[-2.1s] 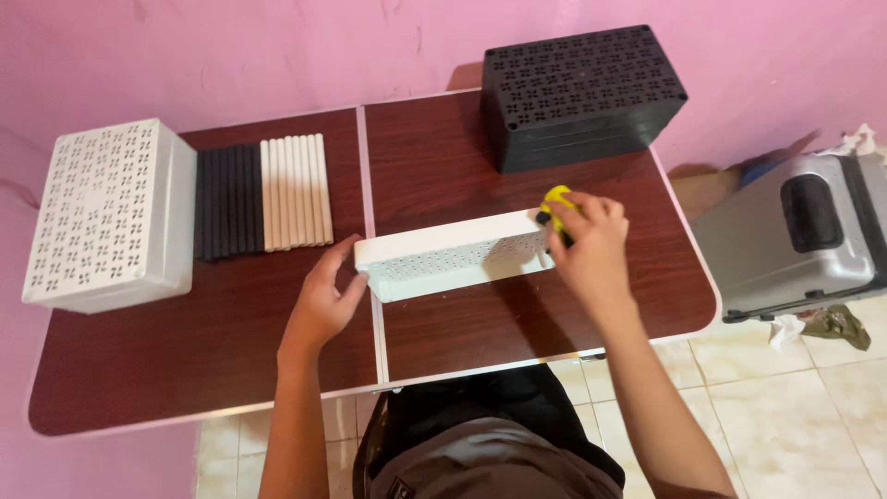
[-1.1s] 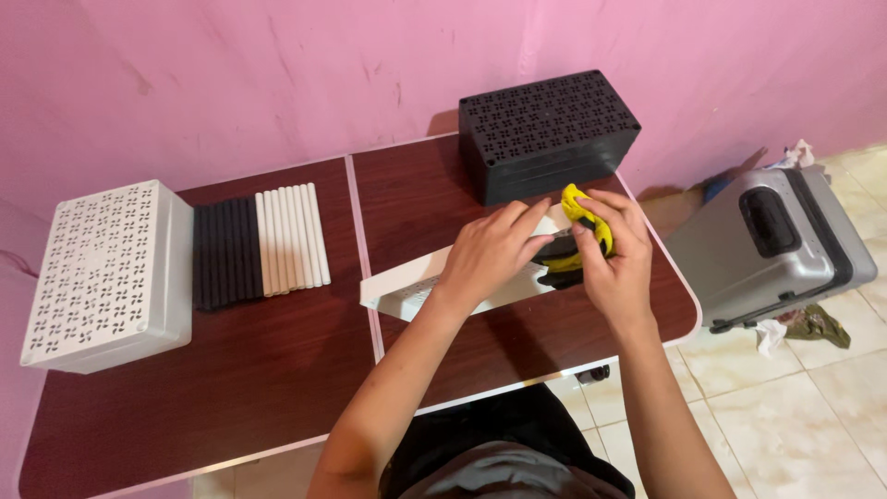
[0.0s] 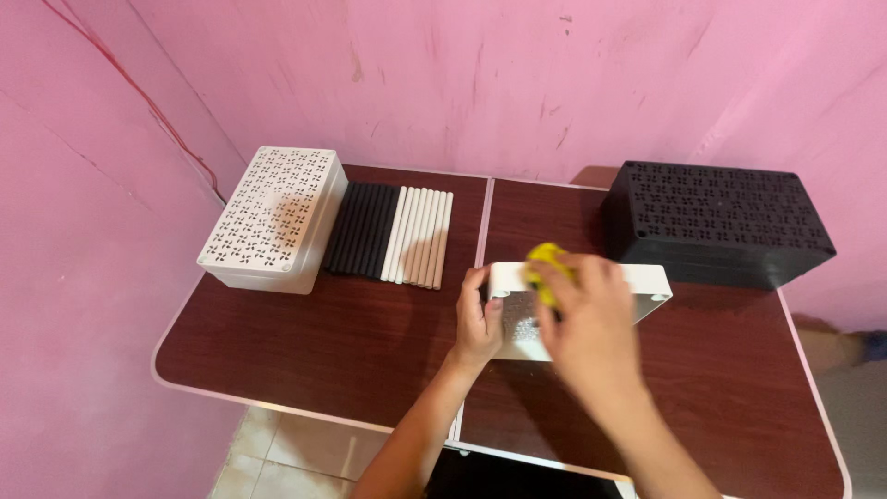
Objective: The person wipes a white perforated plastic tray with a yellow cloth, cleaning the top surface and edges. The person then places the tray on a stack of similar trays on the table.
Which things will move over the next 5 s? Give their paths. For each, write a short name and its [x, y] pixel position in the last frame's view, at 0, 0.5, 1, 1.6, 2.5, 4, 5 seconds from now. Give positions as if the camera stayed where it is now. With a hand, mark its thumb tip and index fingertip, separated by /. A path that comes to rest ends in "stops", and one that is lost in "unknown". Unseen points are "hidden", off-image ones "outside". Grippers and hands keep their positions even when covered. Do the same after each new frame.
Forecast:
white perforated plastic tray: [547, 308] [557, 307] [576, 305] [570, 306] [570, 303] [571, 311] [581, 308]
yellow and black cloth: [549, 273] [659, 299] [500, 280] [547, 263] [520, 299] [521, 277] [680, 294]
left hand: [499, 297]/[492, 267] [498, 304]/[494, 269] [505, 297]/[508, 281] [521, 299]/[510, 273] [521, 300]/[511, 276] [515, 296]/[516, 270] [626, 293]/[611, 241]
right hand: [541, 300]/[537, 268] [661, 273]/[664, 254] [492, 316]/[484, 278] [532, 289]/[527, 261] [541, 332]/[512, 288] [525, 302]/[511, 267] [682, 278]/[691, 256]

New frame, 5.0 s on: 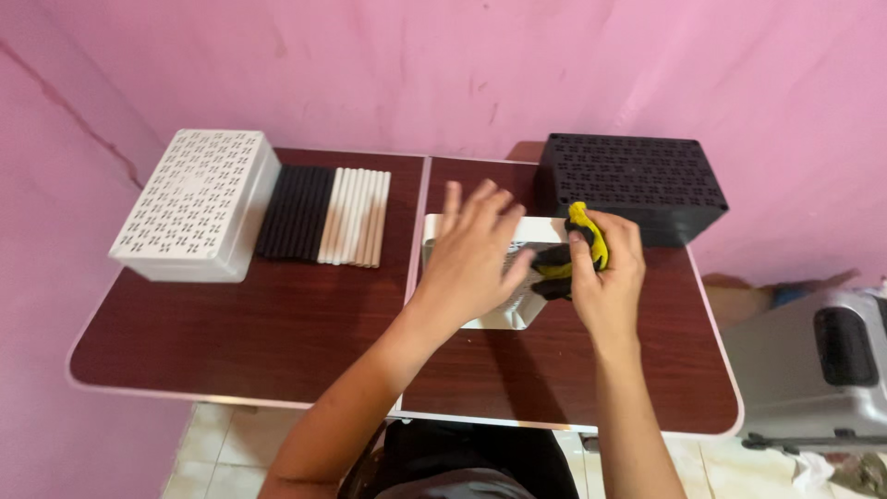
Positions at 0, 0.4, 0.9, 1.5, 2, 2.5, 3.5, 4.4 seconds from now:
white perforated plastic tray: [492, 269] [494, 260] [499, 260] [497, 264] [492, 257] [497, 286] [530, 310] [511, 289]
yellow and black cloth: [578, 249] [563, 287] [588, 254] [589, 261] [562, 289] [600, 302] [584, 290] [559, 281]
left hand: [531, 252]/[515, 203] [576, 243]/[574, 208] [579, 246]/[563, 225] [590, 252]/[561, 231] [518, 219]/[498, 194] [422, 250]/[428, 234] [446, 312]/[446, 288] [428, 305]/[427, 275]
right hand: [579, 235]/[586, 213] [581, 261]/[576, 249] [600, 247]/[601, 224] [604, 249]/[596, 230] [568, 272]/[570, 249] [598, 288]/[604, 269] [574, 300]/[580, 275] [553, 299]/[552, 269]

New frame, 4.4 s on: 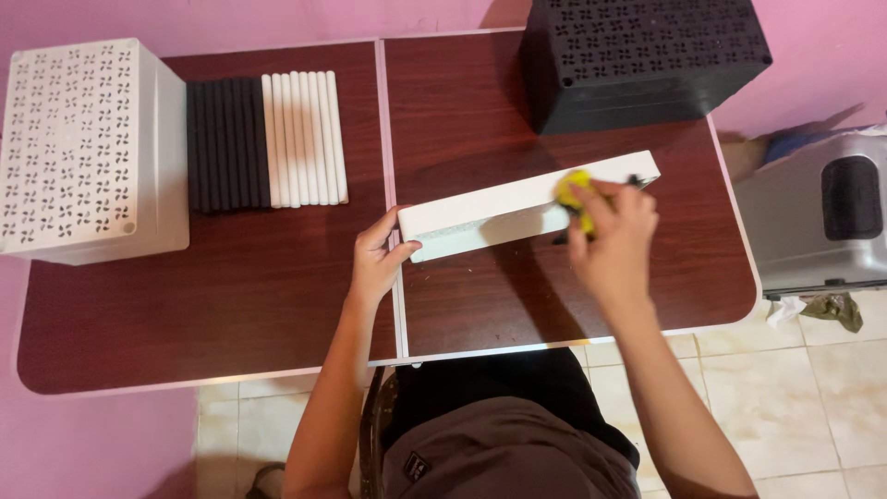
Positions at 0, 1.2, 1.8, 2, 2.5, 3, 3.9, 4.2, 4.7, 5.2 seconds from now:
yellow and black cloth: [578, 201] [421, 212] [436, 205] [388, 219] [457, 203] [389, 240] [393, 232] [404, 228] [557, 185] [527, 214]
right hand: [572, 224]/[569, 188] [420, 238]/[413, 204] [432, 215]/[428, 191] [390, 243]/[376, 216] [452, 222]/[437, 198] [397, 265]/[371, 250] [405, 255]/[385, 231] [424, 251]/[405, 224] [550, 198]/[558, 170] [533, 237]/[524, 196]

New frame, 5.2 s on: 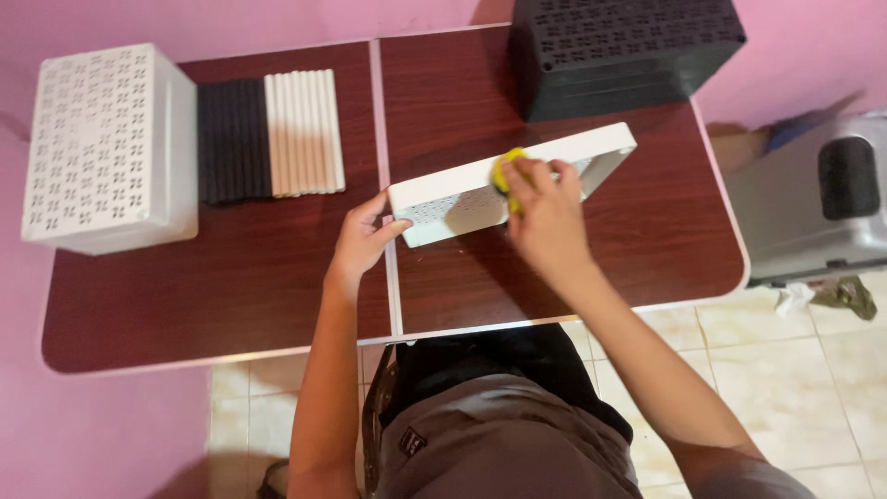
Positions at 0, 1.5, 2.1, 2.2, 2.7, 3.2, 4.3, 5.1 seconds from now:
white perforated plastic tray: [502, 187] [526, 176] [510, 193] [511, 185] [508, 185] [510, 185] [505, 191] [505, 165]
yellow and black cloth: [510, 180] [506, 165] [611, 152] [579, 157] [622, 160] [607, 159] [605, 203] [634, 171]
left hand: [409, 223]/[403, 185] [503, 191]/[479, 125] [523, 189]/[501, 162] [543, 184]/[527, 156] [551, 178]/[530, 164] [547, 184]/[543, 153] [582, 180]/[550, 159] [530, 130]/[531, 83]
right hand: [517, 203]/[506, 161] [508, 188]/[500, 152] [601, 165]/[607, 140] [570, 176]/[571, 150] [625, 150]/[635, 123] [608, 176]/[601, 146] [630, 170]/[615, 166] [642, 147]/[643, 124]

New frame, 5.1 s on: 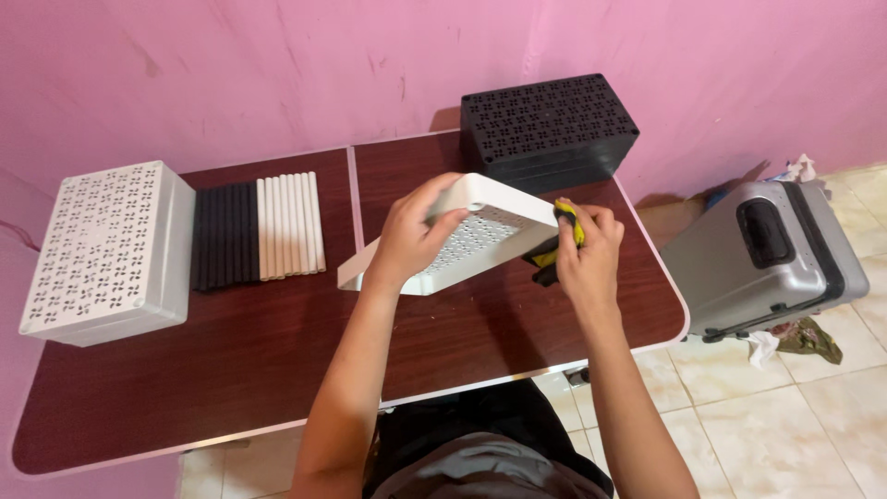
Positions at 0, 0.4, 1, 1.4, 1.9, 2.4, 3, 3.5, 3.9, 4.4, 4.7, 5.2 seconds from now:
white perforated plastic tray: [455, 241] [438, 237] [444, 244] [438, 240] [430, 243] [449, 261] [447, 294] [443, 298] [444, 302] [445, 300] [442, 291] [431, 283]
yellow and black cloth: [560, 238] [459, 220] [510, 226] [542, 233] [487, 220] [551, 254] [434, 320] [412, 343] [403, 253] [414, 344] [407, 301] [402, 313]
left hand: [468, 212]/[465, 179] [425, 221]/[412, 186] [482, 226]/[475, 189] [461, 228]/[452, 189] [451, 223]/[441, 185] [375, 206]/[384, 194] [387, 245]/[376, 228] [386, 250]/[375, 227] [387, 249]/[382, 230] [386, 248]/[380, 231] [386, 248]/[377, 231] [386, 307]/[380, 280]
right hand: [562, 220]/[560, 202] [456, 239]/[445, 201] [508, 226]/[501, 196] [540, 214]/[535, 193] [484, 228]/[477, 195] [556, 240]/[547, 217] [448, 338]/[427, 319] [430, 353]/[405, 353] [405, 265]/[393, 256] [425, 355]/[406, 347] [413, 313]/[395, 308] [405, 329]/[392, 319]

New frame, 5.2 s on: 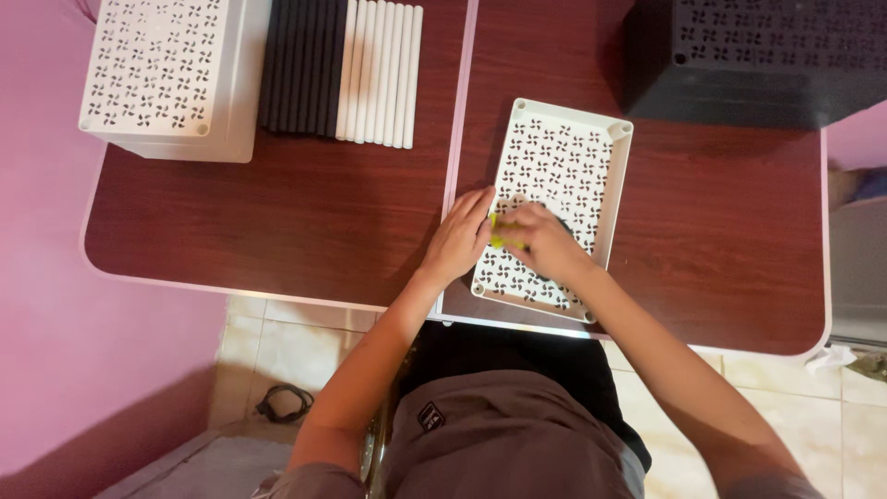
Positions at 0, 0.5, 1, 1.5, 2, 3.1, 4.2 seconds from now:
yellow and black cloth: [504, 231] [500, 246] [502, 232] [509, 242] [511, 235] [538, 132] [524, 199]
right hand: [502, 250]/[492, 236] [497, 259]/[489, 245] [501, 247]/[494, 234] [515, 260]/[501, 248] [515, 253]/[503, 240] [537, 138]/[535, 122] [530, 214]/[529, 213]

